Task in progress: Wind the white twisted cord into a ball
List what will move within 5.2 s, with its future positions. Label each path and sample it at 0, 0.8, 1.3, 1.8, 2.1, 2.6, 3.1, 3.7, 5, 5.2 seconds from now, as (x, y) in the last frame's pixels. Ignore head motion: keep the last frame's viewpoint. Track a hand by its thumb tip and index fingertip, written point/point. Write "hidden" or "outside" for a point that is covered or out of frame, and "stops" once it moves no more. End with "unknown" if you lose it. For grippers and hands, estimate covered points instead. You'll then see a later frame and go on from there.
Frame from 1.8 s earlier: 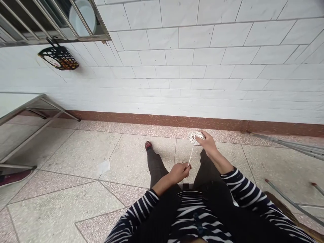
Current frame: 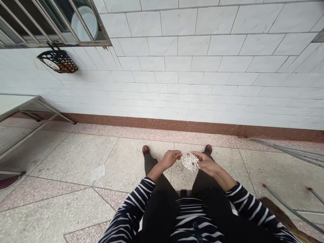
ball of white twisted cord: (190, 162) (204, 136) (186, 149) (190, 154) (187, 166) (193, 145) (190, 163) (205, 134) (191, 134) (186, 151)
left hand: (182, 155)/(179, 161) (178, 160)/(180, 160) (188, 151)/(190, 153) (181, 160)/(179, 167) (181, 159)/(180, 165) (185, 171)/(184, 177) (182, 156)/(180, 162) (175, 151)/(175, 152) (183, 161)/(181, 169) (181, 155)/(179, 161)
right hand: (191, 164)/(187, 157) (206, 137)/(203, 135) (185, 151)/(184, 142) (189, 157)/(187, 148) (189, 171)/(186, 160) (193, 150)/(194, 141) (193, 169)/(189, 159) (207, 141)/(199, 127) (192, 140)/(190, 129) (188, 156)/(183, 147)

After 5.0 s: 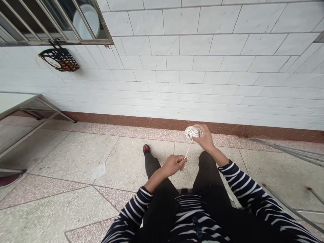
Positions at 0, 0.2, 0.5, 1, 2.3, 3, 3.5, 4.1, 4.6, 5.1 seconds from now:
ball of white twisted cord: (192, 133) (188, 149) (189, 158) (195, 147) (200, 110) (204, 100) (191, 105) (206, 89) (205, 86) (234, 61)
left hand: (184, 160)/(182, 167) (182, 153)/(180, 159) (184, 144)/(185, 147) (186, 142)/(189, 144) (186, 137)/(184, 142) (175, 138)/(178, 138) (194, 116)/(194, 115) (196, 121)/(196, 127) (198, 117)/(198, 114) (202, 121)/(201, 124)
right hand: (193, 139)/(191, 128) (189, 154)/(184, 145) (193, 163)/(187, 152) (197, 149)/(193, 139) (198, 116)/(201, 103) (206, 104)/(208, 90) (191, 108)/(193, 95) (204, 91)/(211, 77) (204, 89)/(212, 74) (230, 66)/(249, 49)

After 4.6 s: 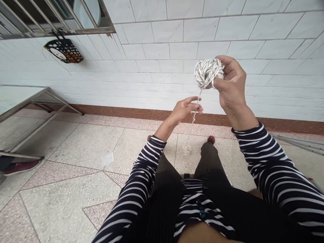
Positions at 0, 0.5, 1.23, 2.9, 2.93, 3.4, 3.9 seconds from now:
ball of white twisted cord: (209, 73) (238, 44) (201, 78) (194, 152) (194, 152) (198, 145) (188, 140)
left hand: (201, 105)/(201, 103) (204, 108)/(203, 112) (199, 106)/(198, 111) (182, 152)/(184, 152) (182, 152)/(184, 151) (179, 150)/(180, 148) unknown
right hand: (207, 74)/(216, 59) (233, 48)/(255, 30) (197, 87)/(202, 66) (198, 160)/(191, 141) (198, 159)/(191, 141) (201, 151)/(195, 134) (193, 149)/(186, 131)

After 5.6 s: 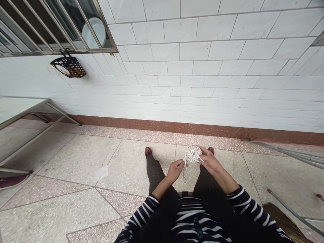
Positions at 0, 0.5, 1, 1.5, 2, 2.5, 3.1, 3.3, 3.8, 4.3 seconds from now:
ball of white twisted cord: (193, 155) (198, 150) (188, 151) (205, 135) (201, 133) (208, 127) (193, 135) (189, 137) (213, 120) (182, 141)
left hand: (186, 162)/(188, 167) (171, 150)/(174, 157) (186, 159)/(187, 161) (172, 142)/(173, 141) (175, 156)/(173, 152) (177, 156)/(178, 159) (187, 157)/(186, 159) (191, 154)/(192, 158) (178, 125)/(181, 131) (185, 144)/(186, 142)
right hand: (196, 158)/(193, 148) (198, 150)/(200, 147) (189, 155)/(185, 145) (206, 138)/(206, 132) (201, 138)/(198, 128) (207, 130)/(208, 125) (194, 141)/(189, 128) (191, 143)/(186, 131) (216, 123)/(220, 123) (185, 144)/(178, 127)

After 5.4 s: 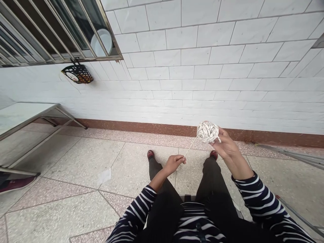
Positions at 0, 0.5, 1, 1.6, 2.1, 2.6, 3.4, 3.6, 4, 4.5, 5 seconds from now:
ball of white twisted cord: (208, 132) (208, 127) (192, 142) (196, 133) (193, 167) (191, 162) (192, 155) (193, 152) (198, 150) (204, 144) (203, 144)
left hand: (187, 158)/(185, 165) (190, 152)/(192, 159) (191, 152)/(190, 153) (187, 161)/(189, 164) (185, 155)/(186, 159) (185, 155)/(186, 154) (187, 162)/(189, 166) (185, 165)/(189, 167) (186, 165)/(187, 166) (182, 162)/(182, 166) (179, 157)/(179, 158)
right hand: (210, 136)/(207, 125) (209, 131)/(207, 120) (194, 148)/(188, 132) (196, 141)/(196, 129) (196, 170)/(189, 159) (194, 168)/(186, 152) (193, 161)/(189, 146) (194, 159)/(191, 144) (198, 157)/(194, 143) (204, 149)/(202, 139) (204, 146)/(203, 137)

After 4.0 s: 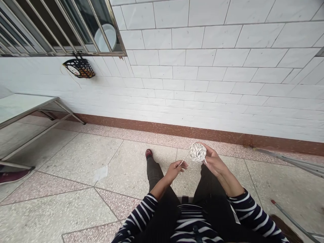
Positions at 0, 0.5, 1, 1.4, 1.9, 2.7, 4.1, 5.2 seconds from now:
ball of white twisted cord: (197, 152) (204, 146) (203, 145) (202, 147) (214, 141) (202, 130) (186, 130) (193, 161)
left hand: (185, 166)/(186, 167) (181, 163)/(180, 167) (178, 157)/(178, 159) (180, 162)/(181, 168) (177, 162)/(176, 166) (192, 147)/(192, 153) (195, 149)/(195, 152) (185, 155)/(188, 158)
right hand: (198, 158)/(195, 144) (205, 150)/(202, 140) (204, 148)/(204, 139) (202, 149)/(203, 142) (215, 143)/(215, 135) (203, 134)/(202, 122) (190, 139)/(187, 121) (196, 169)/(187, 147)

